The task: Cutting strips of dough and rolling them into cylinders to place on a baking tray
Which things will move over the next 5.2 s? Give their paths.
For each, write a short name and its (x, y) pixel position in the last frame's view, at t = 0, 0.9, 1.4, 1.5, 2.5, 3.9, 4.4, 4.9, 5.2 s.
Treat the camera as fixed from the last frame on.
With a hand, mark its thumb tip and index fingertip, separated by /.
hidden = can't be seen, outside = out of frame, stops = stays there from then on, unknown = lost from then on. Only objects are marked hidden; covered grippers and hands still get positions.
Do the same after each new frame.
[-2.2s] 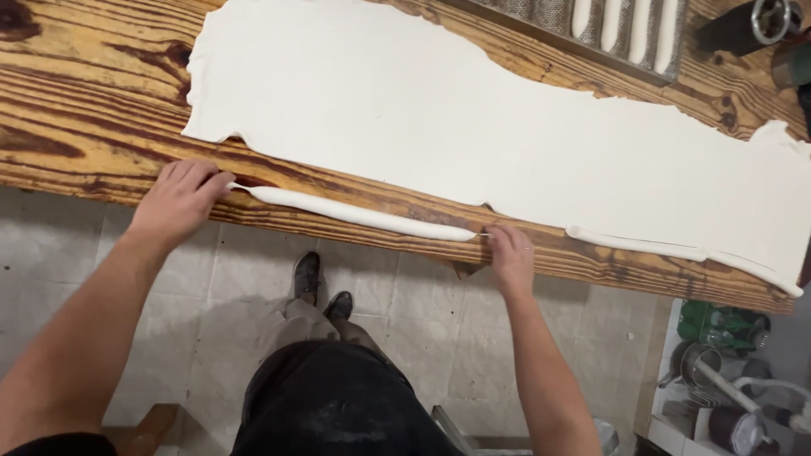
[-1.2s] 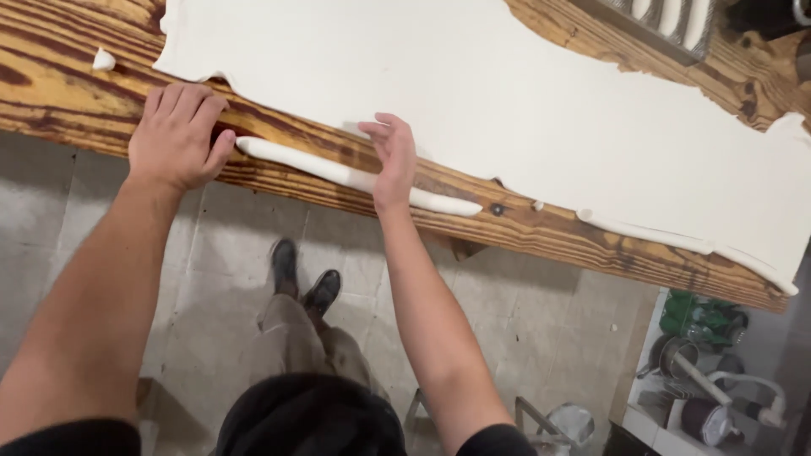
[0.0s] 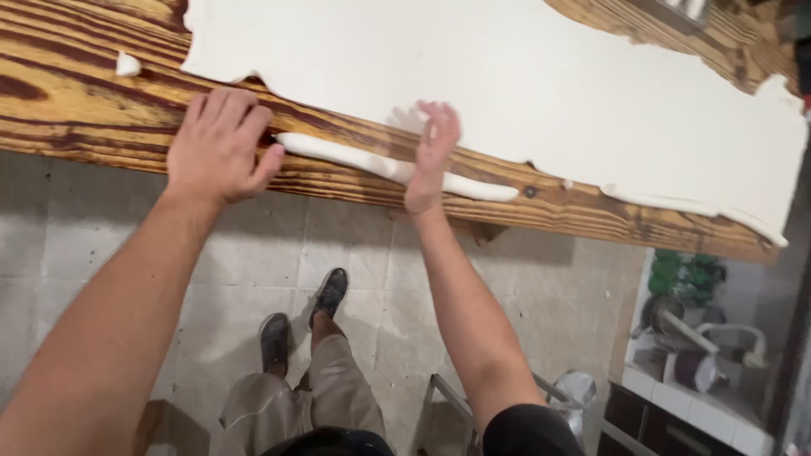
long dough roll: (393, 170) (394, 152) (394, 180) (392, 174) (396, 179) (401, 161) (364, 139) (356, 143) (367, 128)
left hand: (282, 144)/(264, 118) (284, 144)/(265, 107) (282, 146)/(261, 112) (284, 147)/(265, 111) (283, 139)/(261, 113) (277, 144)/(262, 113) (270, 141)/(256, 108) (375, 192)/(373, 151) (431, 191)/(425, 136)
right hand: (429, 145)/(447, 106) (411, 135)/(438, 87) (438, 158)/(439, 128) (417, 156)/(417, 120) (449, 128)/(431, 104) (430, 143)/(435, 116) (426, 153)/(420, 133) (454, 207)/(460, 167) (441, 185)/(452, 143)

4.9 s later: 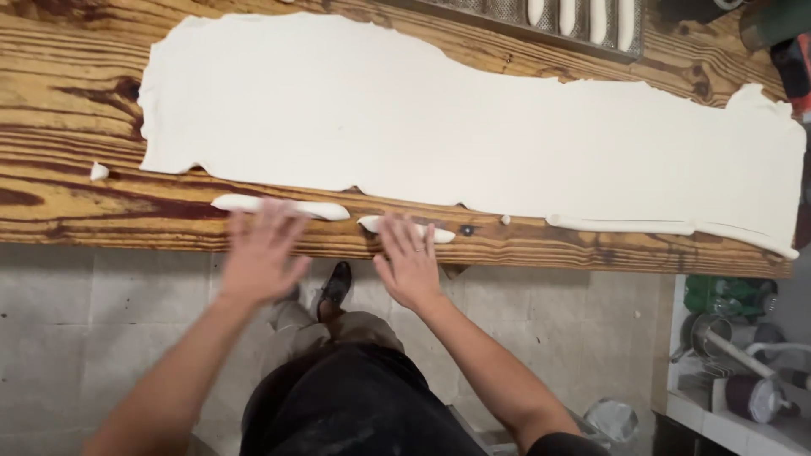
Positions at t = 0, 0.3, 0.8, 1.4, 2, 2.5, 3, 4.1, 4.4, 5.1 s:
long dough roll: (281, 208) (285, 197) (286, 209) (288, 203) (291, 231) (294, 232) (259, 219) (273, 226) (285, 223) (285, 223)
left hand: (302, 247)/(299, 212) (348, 244)/(340, 196) (348, 230)/(334, 180) (314, 195)/(302, 148) (243, 238)/(226, 213) (262, 250)/(258, 216) (284, 246)/(283, 202) (301, 246)/(282, 203) (391, 254)/(374, 217) (385, 248)/(390, 226)
right hand: (374, 255)/(377, 219) (362, 236)/(371, 198) (364, 234)/(373, 197) (389, 220)/(391, 185) (350, 262)/(363, 222) (337, 259)/(341, 221) (295, 251)/(292, 210) (351, 267)/(342, 233) (455, 269)/(460, 238) (450, 245)/(440, 228)

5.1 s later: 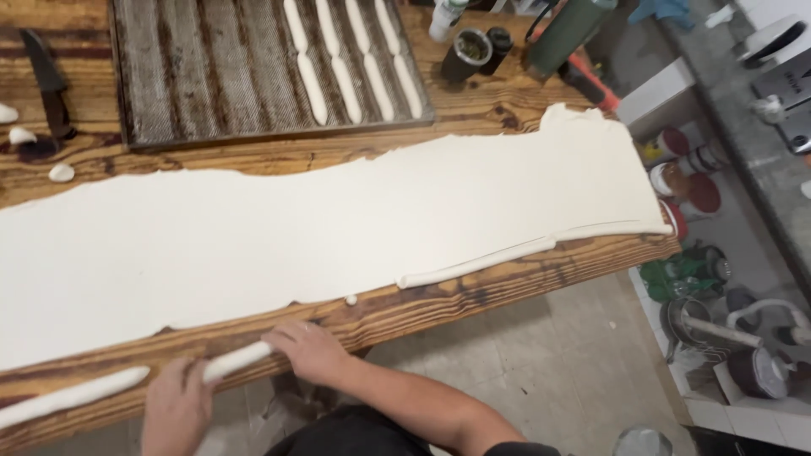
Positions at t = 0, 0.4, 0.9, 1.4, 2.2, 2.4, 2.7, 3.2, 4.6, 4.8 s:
long dough roll: (70, 396) (70, 396) (70, 396) (70, 396) (70, 396) (70, 396) (67, 395) (107, 428) (243, 5) (243, 5)
short dough roll: (238, 358) (246, 319) (251, 315) (266, 317) (294, 320) (300, 331) (323, 326) (324, 306) (271, 80) (273, 84)
left hand: (211, 378)/(209, 353) (244, 309)/(218, 277) (246, 304)/(225, 273) (258, 308)/(234, 276) (295, 355)/(282, 331) (258, 357)/(244, 340) (104, 399)/(86, 378) (127, 432)/(138, 416) (252, 54)/(249, 52) (258, 73)/(258, 58)
right hand: (281, 349)/(262, 337) (243, 333)/(246, 293) (243, 332)/(251, 289) (259, 341)/(270, 293) (302, 318)/(293, 297) (305, 313)/(292, 308) (327, 299)/(313, 305) (318, 286)/(307, 275) (283, 28)/(274, 35) (289, 35)/(275, 40)

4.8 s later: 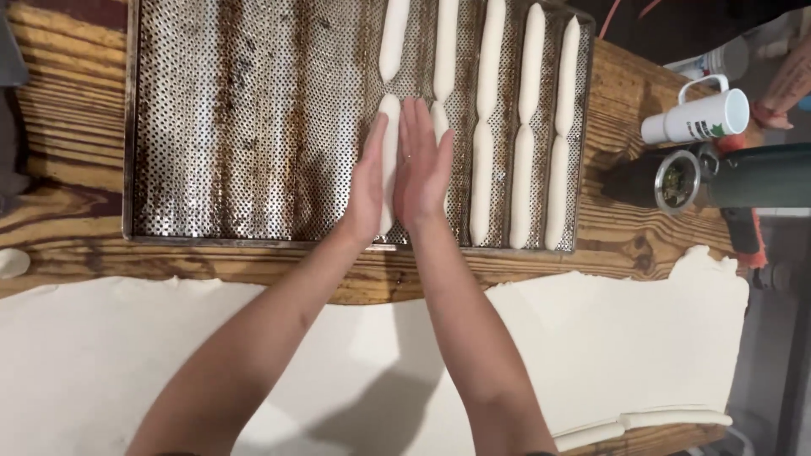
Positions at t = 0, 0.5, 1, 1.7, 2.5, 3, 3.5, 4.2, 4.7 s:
rolled dough strip: (587, 437) (587, 437) (587, 437) (587, 437) (587, 437) (587, 437) (587, 437) (587, 437) outside
left hand: (377, 160)/(383, 120) (362, 128)/(375, 98) (385, 22)/(391, 15) (304, 200)/(346, 192) outside (339, 424)/(349, 418) outside outside (483, 439)/(480, 415)
right hand: (454, 127)/(420, 97) (443, 121)/(414, 98) (457, 34)/(424, 21) (431, 213)/(427, 169) outside outside outside outside (582, 427)/(580, 410)

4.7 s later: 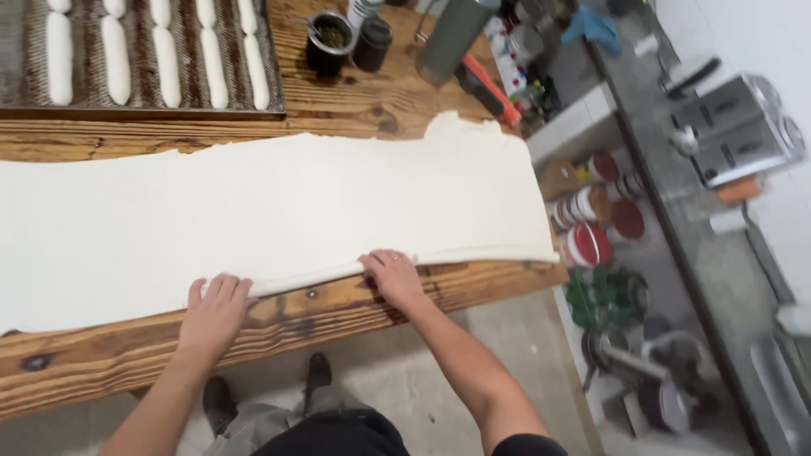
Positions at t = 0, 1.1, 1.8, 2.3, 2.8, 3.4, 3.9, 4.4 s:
rolled dough strip: (308, 277) (300, 315) (303, 293) (290, 298) (290, 297) (298, 293) (310, 321) (308, 330)
left hand: (257, 305)/(251, 284) (338, 330)/(315, 293) (297, 292)/(278, 255) (233, 294)/(209, 260) (188, 292)/(148, 258) (206, 286)/(166, 258) (204, 326)/(185, 298) (197, 337)/(190, 303)
right hand: (365, 273)/(360, 260) (328, 326)/(328, 291) (347, 277)/(348, 250) (375, 275)/(378, 243) (376, 264)/(388, 234) (378, 257)/(382, 226) (404, 275)/(388, 258) (422, 274)/(403, 257)

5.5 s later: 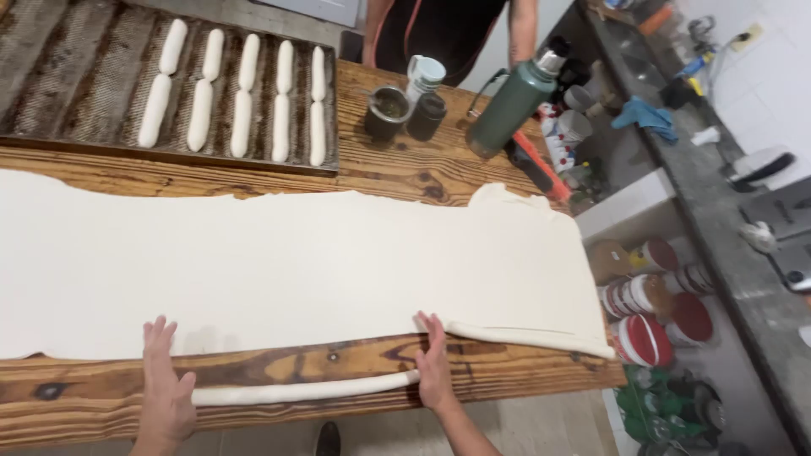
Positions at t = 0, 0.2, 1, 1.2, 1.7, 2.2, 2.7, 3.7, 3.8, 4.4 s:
rolled dough strip: (307, 391) (306, 375) (306, 381) (311, 375) (303, 368) (305, 380) (308, 366) (306, 382) (313, 387) (313, 387)
left hand: (187, 368)/(174, 324) (178, 340)/(162, 299) (182, 344)/(162, 304) (181, 375)/(173, 338) (175, 345)/(164, 312) (181, 348)/(157, 317) (212, 348)/(195, 320) (178, 387)/(180, 366) (167, 383)/(169, 368) outside/(30, 337)
right hand: (420, 348)/(432, 315) (421, 336)/(440, 295) (429, 327)/(446, 300) (436, 335)/(446, 315) (432, 323)/(443, 300) (432, 335)/(443, 309) (426, 335)/(432, 312) (443, 371)/(437, 355) (454, 371)/(448, 357) outside/(159, 454)

